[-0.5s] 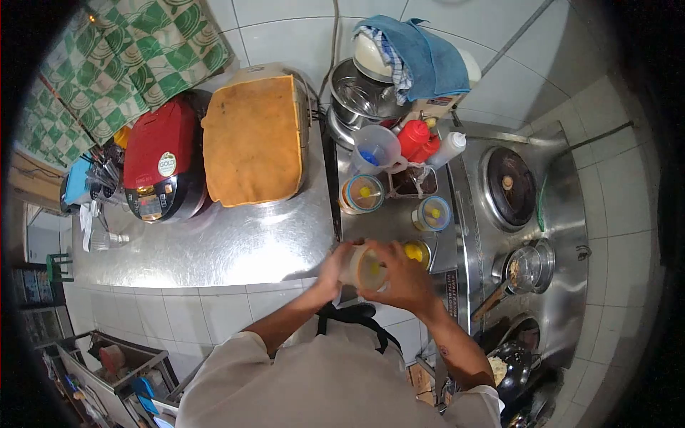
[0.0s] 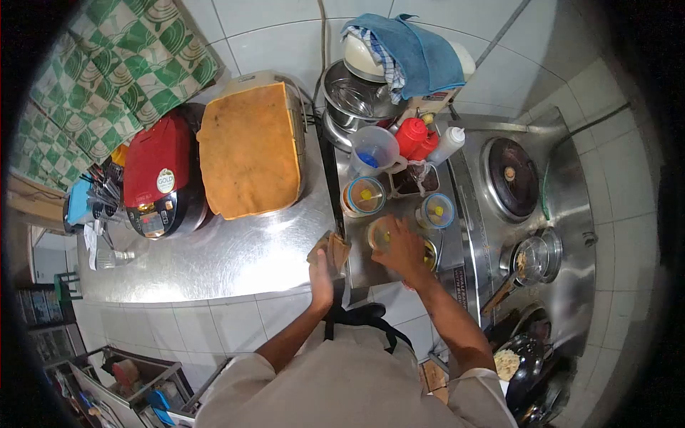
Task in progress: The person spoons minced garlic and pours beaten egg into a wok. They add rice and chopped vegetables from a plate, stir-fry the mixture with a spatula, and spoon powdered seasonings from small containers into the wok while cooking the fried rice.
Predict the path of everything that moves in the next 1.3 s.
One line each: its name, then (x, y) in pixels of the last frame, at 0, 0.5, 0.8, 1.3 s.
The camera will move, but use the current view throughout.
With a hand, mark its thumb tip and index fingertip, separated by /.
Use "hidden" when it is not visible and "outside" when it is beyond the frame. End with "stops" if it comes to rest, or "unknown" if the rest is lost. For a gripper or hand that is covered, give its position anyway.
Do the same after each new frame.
folded brown cloth: (332, 253) (328, 263) (329, 264) (353, 303)
left hand: (320, 247)/(328, 245) (312, 257)/(317, 251) (314, 257)/(320, 249) (347, 273)/(364, 286)
right hand: (376, 253)/(394, 216) (405, 212)/(401, 214) (405, 214)/(408, 213) (436, 262)/(437, 256)

